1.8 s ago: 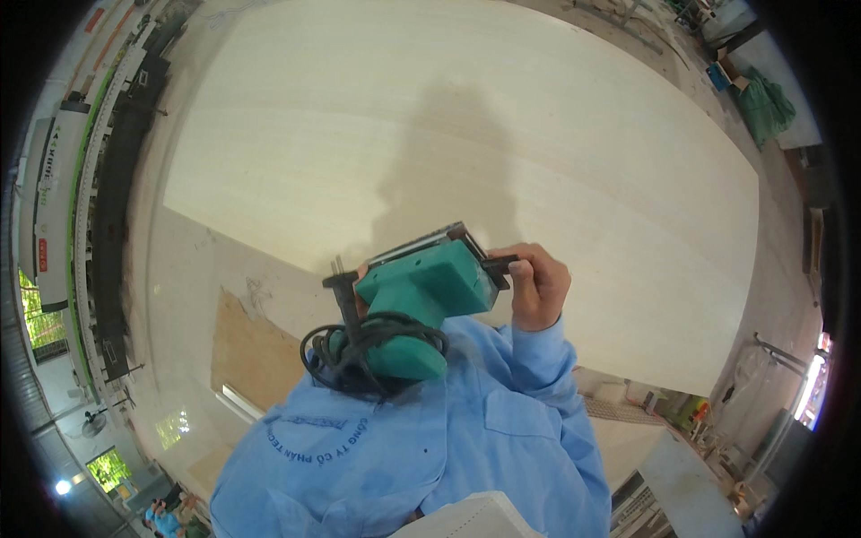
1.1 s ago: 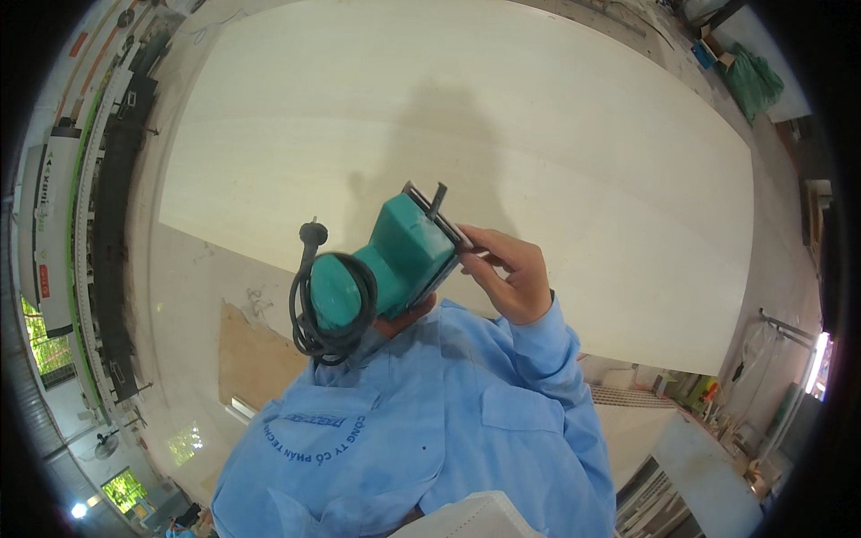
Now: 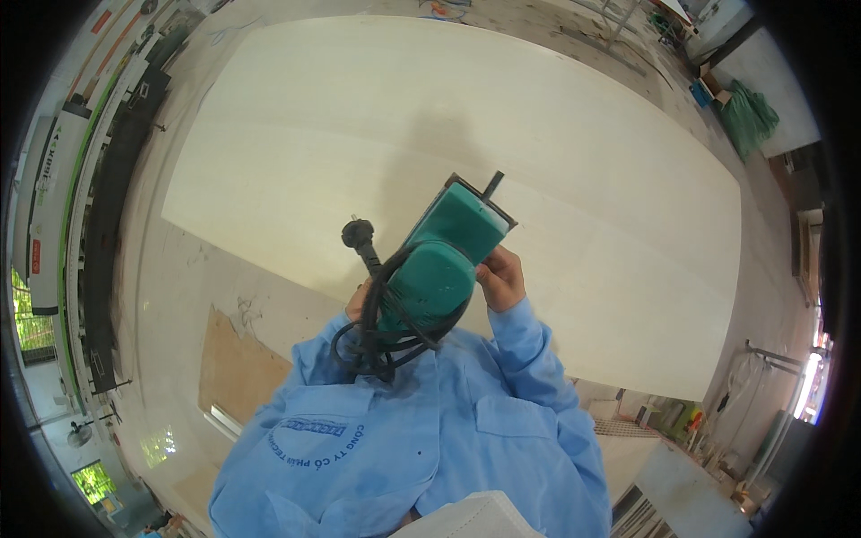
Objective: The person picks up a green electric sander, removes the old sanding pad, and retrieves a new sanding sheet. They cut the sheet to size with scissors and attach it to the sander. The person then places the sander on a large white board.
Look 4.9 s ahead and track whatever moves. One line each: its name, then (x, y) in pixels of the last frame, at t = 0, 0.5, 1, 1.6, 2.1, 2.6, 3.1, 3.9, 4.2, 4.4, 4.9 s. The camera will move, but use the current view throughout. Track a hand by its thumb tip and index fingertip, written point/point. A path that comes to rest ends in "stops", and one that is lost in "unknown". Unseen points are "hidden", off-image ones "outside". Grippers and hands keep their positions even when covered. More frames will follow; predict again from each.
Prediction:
green electric sander: (437, 262) (415, 249) (424, 244) (440, 229) (441, 235) (433, 257) (458, 262) (467, 264) stops
left hand: (375, 278)/(397, 262) (390, 235)/(409, 236) (400, 244)/(410, 249) (402, 186)/(403, 174) (465, 232)/(476, 210) (444, 265)/(451, 211) (459, 281)/(465, 226) (463, 292)/(470, 234) stops
right hand: (471, 267)/(463, 239) (462, 247)/(455, 232) (469, 236)/(463, 231) (482, 239)/(477, 244) (479, 246)/(475, 250) (465, 289)/(464, 269) (482, 281)/(481, 259) (486, 244)/(485, 235) (487, 242)/(484, 237) (495, 248)/(493, 244) (488, 295)/(494, 283)

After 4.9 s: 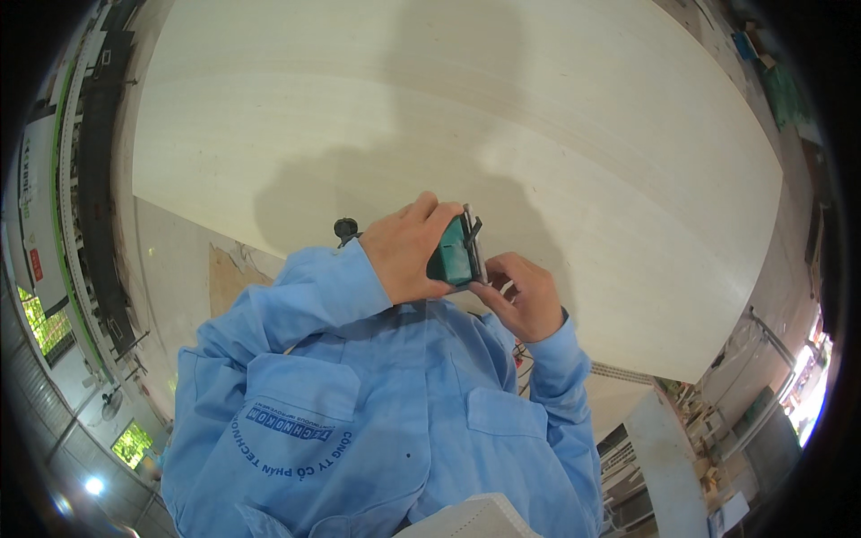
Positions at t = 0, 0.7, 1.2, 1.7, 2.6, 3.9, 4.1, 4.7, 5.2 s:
green electric sander: (452, 253) (459, 266) (459, 258) (427, 248) (412, 233) (347, 19) (345, 23) (339, 46) (339, 46)
left hand: (449, 285)/(461, 211) (452, 294)/(473, 223) (450, 278)/(476, 213) (437, 245)/(466, 186) (440, 216)/(452, 160) outside (348, 2)/outside (258, 75)/(248, 63) (258, 161)/(241, 156)
right hand: (479, 288)/(488, 273) (484, 288)/(485, 254) (495, 282)/(495, 281) (483, 249)/(492, 250) (440, 246)/(453, 212) (493, 129)/(489, 128) (494, 132)/(490, 130) (511, 136)/(506, 132) (555, 136)/(570, 125)

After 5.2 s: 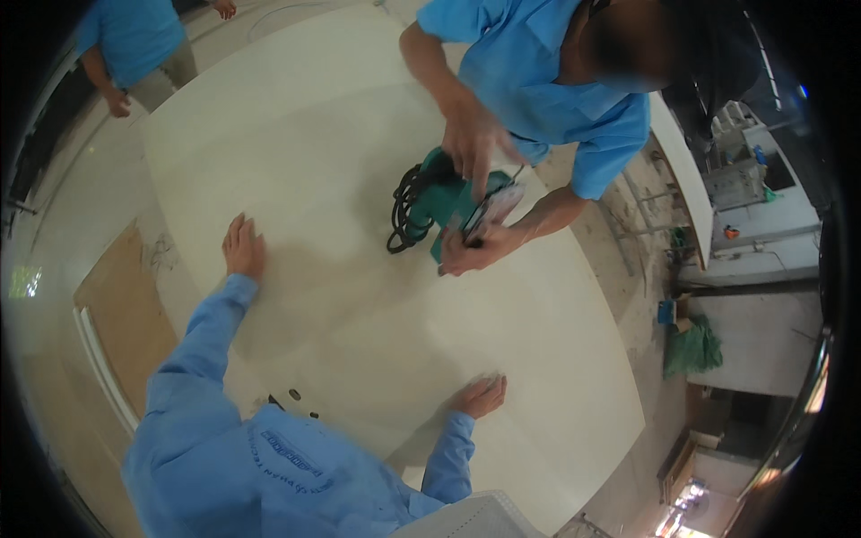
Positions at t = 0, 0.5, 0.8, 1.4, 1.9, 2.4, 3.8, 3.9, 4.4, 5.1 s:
left hand: (258, 238)/(250, 220) (259, 235)/(253, 216) (256, 230)/(251, 215) (264, 270)/(258, 248) (264, 273)/(261, 255) (283, 264)/(281, 243) (344, 304)/(347, 250) (344, 303)/(345, 250) (318, 303)/(317, 290) (319, 298)/(319, 287)
right hand: (485, 379)/(499, 375) (480, 399)/(496, 399) (460, 415)/(477, 416) (464, 408)/(477, 406) (466, 407)/(476, 404) (466, 405)/(478, 403) (432, 407)/(432, 399) (431, 406)/(431, 399) (424, 397)/(422, 389) (420, 397)/(417, 389)

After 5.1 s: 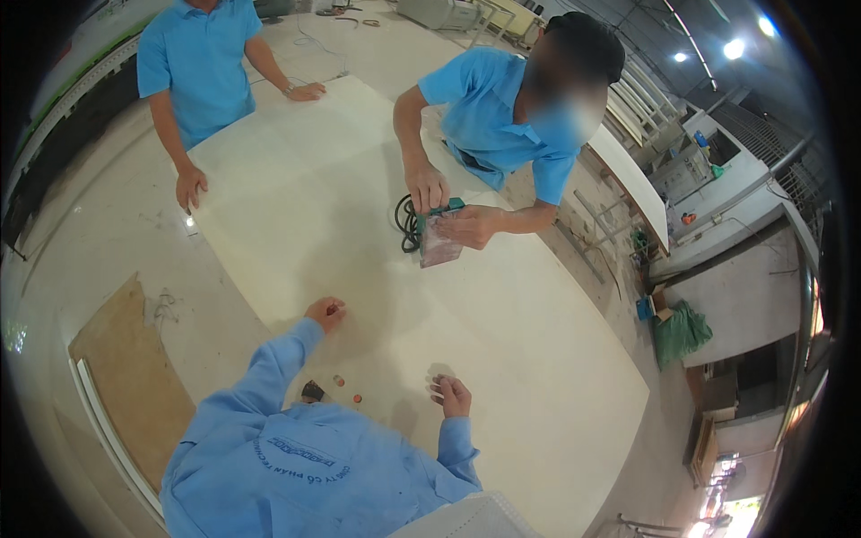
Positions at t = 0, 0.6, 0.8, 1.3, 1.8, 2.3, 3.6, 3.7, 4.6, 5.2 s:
green electric sander: (430, 222) (430, 222) (430, 222) (374, 218) (359, 224) (354, 223) (364, 326) (366, 326) (379, 361) (374, 376)
worn reddish sandpaper sheet: (440, 242) (440, 242) (440, 242) (379, 294) (357, 270) (377, 274) (419, 336) (420, 336) (438, 332) (441, 355)
left hand: (343, 312)/(341, 305) (350, 313)/(348, 307) (358, 277)/(352, 264) (403, 197)/(380, 171) (376, 213)/(384, 166) (377, 197)/(375, 166) (341, 355)/(331, 311) (327, 353)/(337, 293) (371, 392)/(363, 349) (385, 388)/(403, 349)
right hand: (444, 380)/(439, 376) (435, 385)/(432, 381) (440, 368)/(442, 365) (380, 295)/(389, 284) (358, 316)/(361, 294) (397, 311)/(389, 292) (441, 347)/(435, 332) (441, 345)/(439, 330) (402, 369)/(416, 341) (396, 386)/(411, 363)

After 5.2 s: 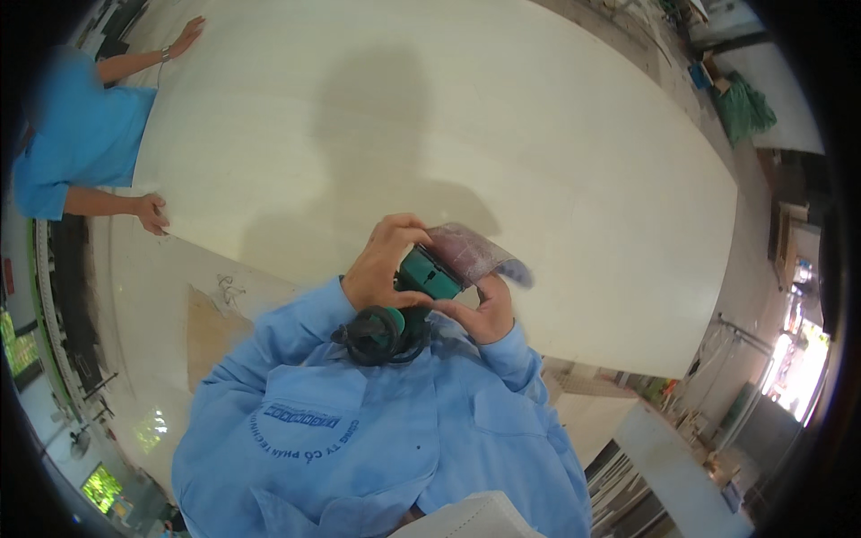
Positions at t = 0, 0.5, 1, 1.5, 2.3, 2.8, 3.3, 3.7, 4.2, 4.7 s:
green electric sander: (410, 293) (409, 327) (417, 264) (439, 317) (458, 315) (454, 317) (462, 316) (458, 308) (437, 300) (441, 311)
worn reddish sandpaper sheet: (474, 253) (462, 276) (414, 352) (499, 239) (490, 283) (498, 284) (508, 286) (502, 274) (470, 255) (479, 280)
left hand: (430, 300)/(431, 243) (441, 291)/(429, 238) (436, 290)/(433, 249) (452, 313)/(467, 277) (463, 324)/(473, 247) (462, 323)/(471, 254) (467, 321)/(487, 258) (461, 307)/(480, 250) (440, 298)/(456, 244) (451, 322)/(480, 257)
right hand: (440, 296)/(448, 256) (451, 291)/(449, 274) (447, 314)/(447, 296) (511, 257)/(499, 244) (503, 309)/(490, 326) (503, 312)/(491, 337) (516, 326)/(523, 333) (497, 313)/(506, 290) (476, 277)/(485, 264) (497, 263)/(484, 263)

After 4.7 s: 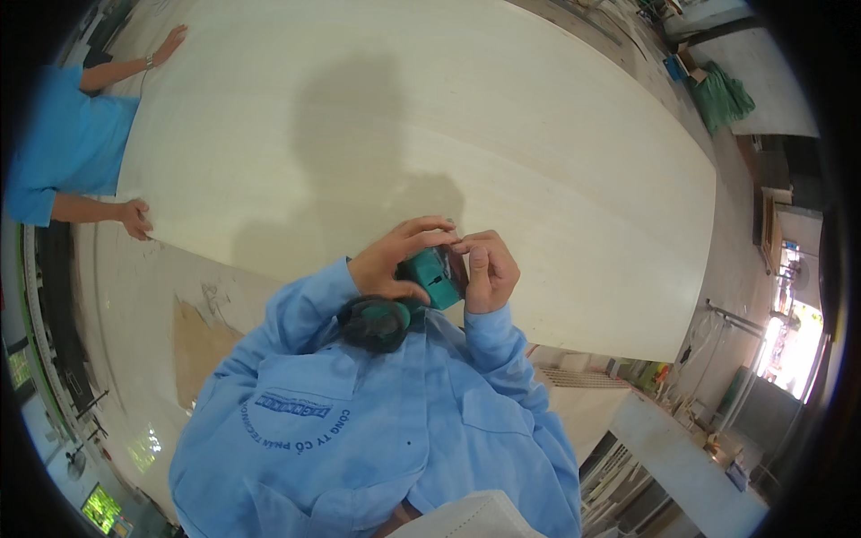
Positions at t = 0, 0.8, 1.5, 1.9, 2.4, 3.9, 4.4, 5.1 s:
green electric sander: (417, 288) (401, 287) (404, 286) (406, 273) (407, 174) (425, 188) stops
worn reddish sandpaper sheet: (456, 262) (486, 191) (482, 186) (570, 187) (529, 245) (604, 404) (639, 390) (683, 321)
left hand: (431, 307)/(456, 239) (424, 290)/(435, 254) (432, 290)/(444, 261) (427, 278)/(437, 246) (389, 125)/(398, 124) (620, 391)/(626, 381) (650, 361)/(651, 356) (683, 314)/(678, 307)
right hand: (473, 244)/(460, 246) (448, 227)/(446, 218) (444, 253)/(446, 232) (556, 203)/(558, 191) (536, 247)/(531, 234) (585, 430)/(581, 426) (634, 415)/(633, 410) (663, 350)/(659, 347)

